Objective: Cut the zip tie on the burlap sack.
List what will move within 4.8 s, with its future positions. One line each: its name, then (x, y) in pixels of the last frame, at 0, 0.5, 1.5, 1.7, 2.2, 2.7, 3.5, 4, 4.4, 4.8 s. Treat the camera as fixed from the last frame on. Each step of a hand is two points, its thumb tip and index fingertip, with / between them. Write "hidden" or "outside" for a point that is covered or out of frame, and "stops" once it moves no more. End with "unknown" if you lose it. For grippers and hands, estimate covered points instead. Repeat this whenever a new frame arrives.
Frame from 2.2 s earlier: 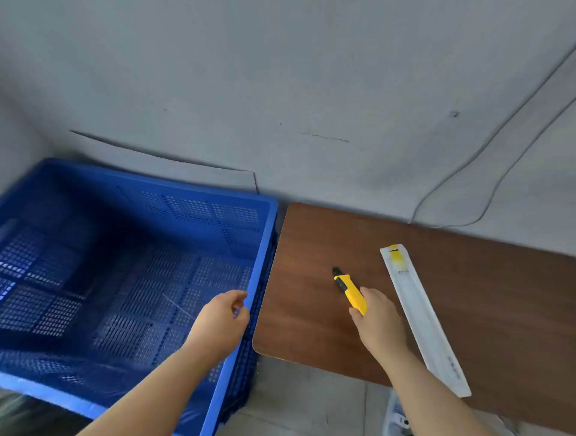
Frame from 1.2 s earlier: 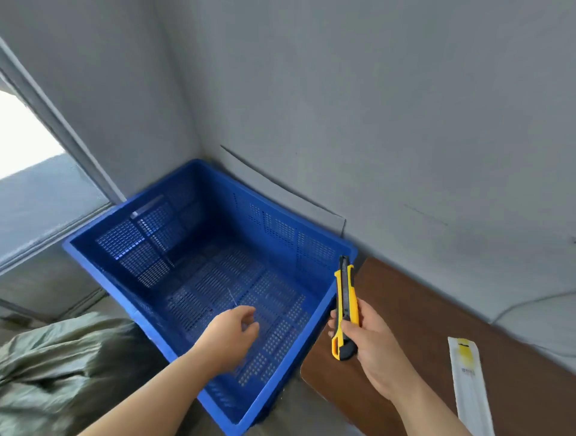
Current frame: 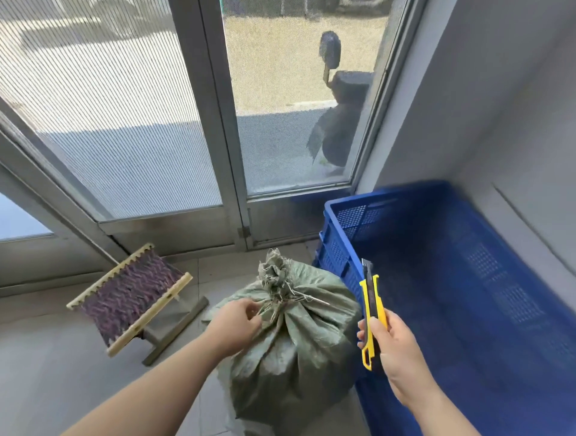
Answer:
yellow and black utility knife: (373, 315) (349, 283) (376, 305) (365, 309) (326, 287) (331, 288) (343, 311) (343, 313) (340, 310) (333, 301)
green woven sack: (288, 346) (288, 339) (304, 333) (302, 338) (293, 343) stops
white zip tie: (311, 298) (311, 298) (343, 279) (343, 282) (343, 277) (341, 279) (333, 268) (333, 265) (334, 263) (320, 255)
white zip tie: hidden (288, 293) (346, 254) (346, 254) (341, 245) (342, 253) (303, 246) (302, 246) (306, 239) (304, 239)
left hand: (261, 314)/(260, 308) (283, 300)/(265, 288) (309, 284)/(317, 274) (311, 289)/(311, 265) (304, 269)/(302, 275) (309, 291)/(317, 277) (306, 291)/(297, 278) (307, 290)/(298, 279) (307, 290)/(301, 277) (307, 288)/(302, 283)
right hand: (372, 320)/(362, 318) (349, 281)/(342, 290) (378, 302)/(367, 310) (364, 303)/(358, 315) (301, 288)/(314, 289) (308, 294)/(316, 289) (340, 306)/(337, 294) (335, 318)/(344, 305) (332, 306)/(339, 299) (325, 296)/(335, 293)

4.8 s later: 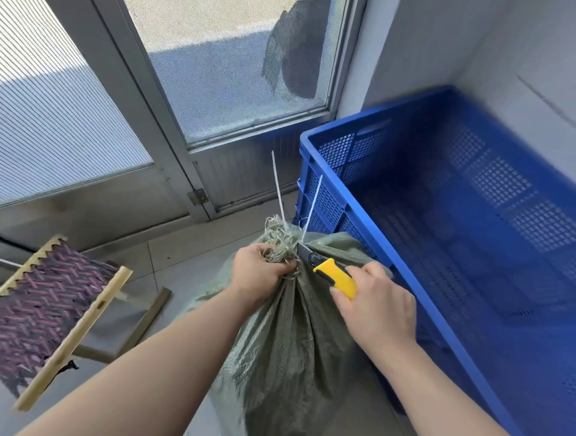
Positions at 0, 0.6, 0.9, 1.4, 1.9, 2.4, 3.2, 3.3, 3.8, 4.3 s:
yellow and black utility knife: (343, 281) (340, 277) (338, 270) (386, 261) (412, 244) (368, 249) (357, 234) (362, 233) (369, 232) (342, 238)
green woven sack: (288, 333) (288, 330) (291, 329) (291, 324) (296, 326) (296, 324) (298, 323) (300, 323) (295, 321) (278, 323)
white zip tie: (311, 211) (317, 206) (317, 207) (322, 231) hidden hidden hidden hidden hidden hidden
white zip tie: (279, 189) (270, 190) (275, 188) (298, 189) (344, 207) (328, 176) (377, 311) (382, 313) (379, 306) (332, 300)
left hand: (296, 265)/(287, 258) (303, 260)/(282, 254) (303, 272)/(296, 265) (283, 238)/(282, 244) (311, 232)/(280, 236) (301, 228)/(309, 227) (304, 250)/(309, 226) (307, 228)/(304, 219) (310, 249)/(319, 221) (304, 227)/(286, 239)
right hand: (330, 278)/(344, 266) (326, 273)/(340, 262) (330, 259)/(342, 259) (369, 256)/(386, 282) (395, 242)/(400, 261) (353, 242)/(365, 266) (328, 246)/(338, 235) (332, 246)/(343, 236) (330, 239)/(352, 240) (314, 249)/(329, 248)

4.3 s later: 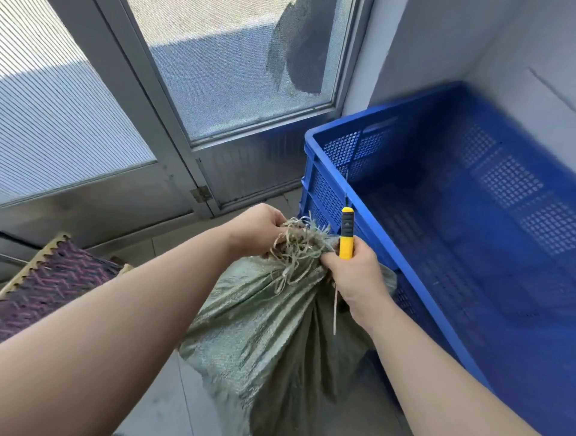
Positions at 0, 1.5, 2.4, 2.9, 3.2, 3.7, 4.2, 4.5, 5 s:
yellow and black utility knife: (347, 243) (381, 251) (382, 288) (377, 282) (361, 280) (350, 272) (351, 263) (361, 263) (345, 260)
green woven sack: (281, 328) (298, 328) (300, 341) (299, 341) (291, 338) (290, 333) (289, 332) (291, 328) (296, 329)
white zip tie: (336, 306) (351, 242) (365, 246) (367, 249) (352, 229) (335, 220) (332, 219) (354, 232) (326, 223)
left hand: (307, 231)/(289, 242) (313, 279)/(305, 230) (313, 274)/(313, 256) (318, 273)/(318, 263) (314, 262)/(313, 256) (307, 246)/(301, 255) (301, 238)/(292, 248) (298, 241)/(298, 244) (298, 234)/(295, 244)
right hand: (318, 253)/(333, 253) (365, 244)/(378, 275) (364, 289)/(383, 290) (360, 283)/(373, 277) (348, 278)/(359, 267) (335, 265)/(349, 264) (336, 253)/(353, 241) (346, 257)/(360, 247) (329, 251)/(344, 273)

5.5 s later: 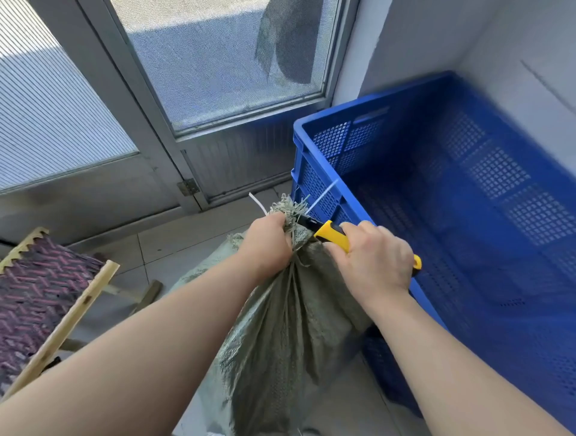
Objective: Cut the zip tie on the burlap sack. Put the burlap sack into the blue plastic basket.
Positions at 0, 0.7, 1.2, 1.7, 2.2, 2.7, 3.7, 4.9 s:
yellow and black utility knife: (347, 240) (342, 233) (364, 238) (365, 269) (387, 298) (370, 331) (399, 354) hidden
green woven sack: (279, 324) (280, 321) (283, 320) (275, 333) (265, 343) (258, 361) (242, 346) hidden
white zip tie: (320, 197) (320, 211) (321, 222) (317, 224) hidden hidden hidden hidden
left hand: (285, 227)/(282, 235) (316, 262)/(322, 264) (278, 242)/(282, 241) (278, 245)/(279, 212) (272, 261)/(288, 225) (263, 339)/(236, 256) (183, 268)/(208, 260) unknown
right hand: (325, 241)/(346, 239) (334, 194)/(339, 231) (340, 237)/(353, 254) (361, 246)/(352, 263) (373, 290)/(371, 293) (339, 332)/(356, 318) (380, 338)/(382, 342) unknown

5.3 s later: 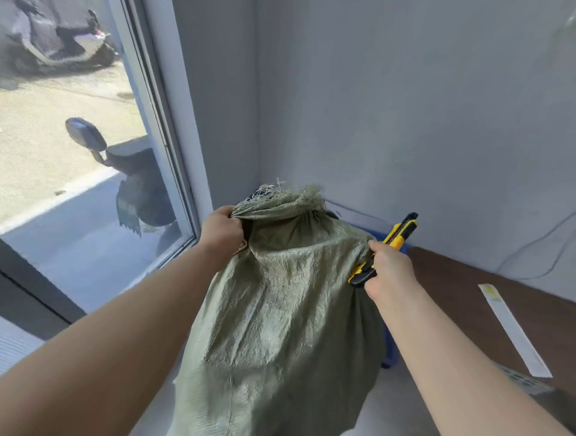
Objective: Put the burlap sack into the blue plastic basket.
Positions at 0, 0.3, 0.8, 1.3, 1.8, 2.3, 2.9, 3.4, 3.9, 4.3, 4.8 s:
yellow and black utility knife: (384, 250) (388, 201) (378, 178) (378, 175) (369, 192) (356, 211) (353, 226) (353, 256) (347, 298) (349, 291) (343, 288)
green woven sack: (284, 319) (300, 263) (296, 225) (299, 220) (311, 228) (302, 238) (295, 241) (283, 257) (270, 267) (272, 265) (271, 261)
left hand: (232, 226)/(249, 215) (250, 179)/(266, 168) (266, 144)/(280, 140) (287, 155)/(295, 158) (288, 173)/(292, 179) (304, 196)/(299, 185) (295, 207)/(285, 187) (287, 208)/(264, 199) (274, 210)/(259, 207) (269, 232)/(248, 218) (255, 246)/(235, 222)
right hand: (365, 241)/(368, 243) (371, 191)/(372, 197) (362, 168)/(361, 171) (369, 171)/(369, 172) (361, 189)/(363, 191) (347, 209)/(349, 208) (346, 222)/(347, 224) (344, 251)/(345, 251) (336, 291)/(338, 295) (340, 282)/(339, 284) (334, 280)/(339, 278)

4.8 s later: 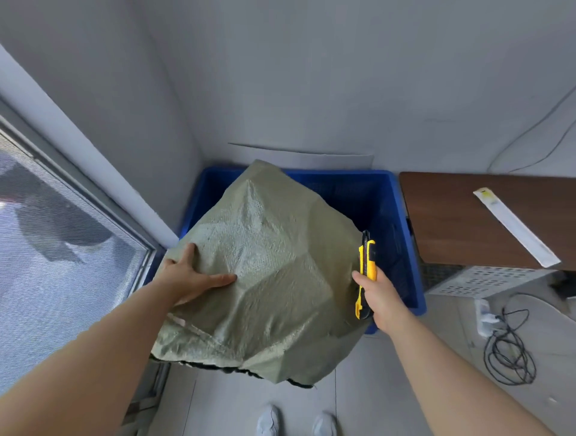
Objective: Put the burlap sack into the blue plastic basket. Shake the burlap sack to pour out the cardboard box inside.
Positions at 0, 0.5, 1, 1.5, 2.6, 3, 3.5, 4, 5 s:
yellow and black utility knife: (365, 275) (347, 291) (344, 312) (340, 332) (332, 309) (336, 320) (355, 228) (389, 111) (420, 49)
green woven sack: (265, 279) (265, 275) (255, 279) (253, 280) (260, 268) (257, 269) (250, 245) (266, 201) (281, 171)
left hand: (238, 276)/(194, 243) (213, 266)/(192, 259) (189, 253)/(183, 257) (183, 255)/(179, 259) (178, 239)/(180, 244) (176, 236)/(179, 244) (159, 199)/(162, 207) (150, 132)/(164, 143) (168, 68)/(163, 82)
right hand: (351, 270)/(354, 263) (334, 287)/(332, 279) (319, 308)/(334, 311) (311, 331)/(329, 333) (311, 318)/(321, 314) (325, 329)/(329, 328) (343, 239)/(343, 237) (370, 133)/(376, 127) (394, 75)/(400, 72)

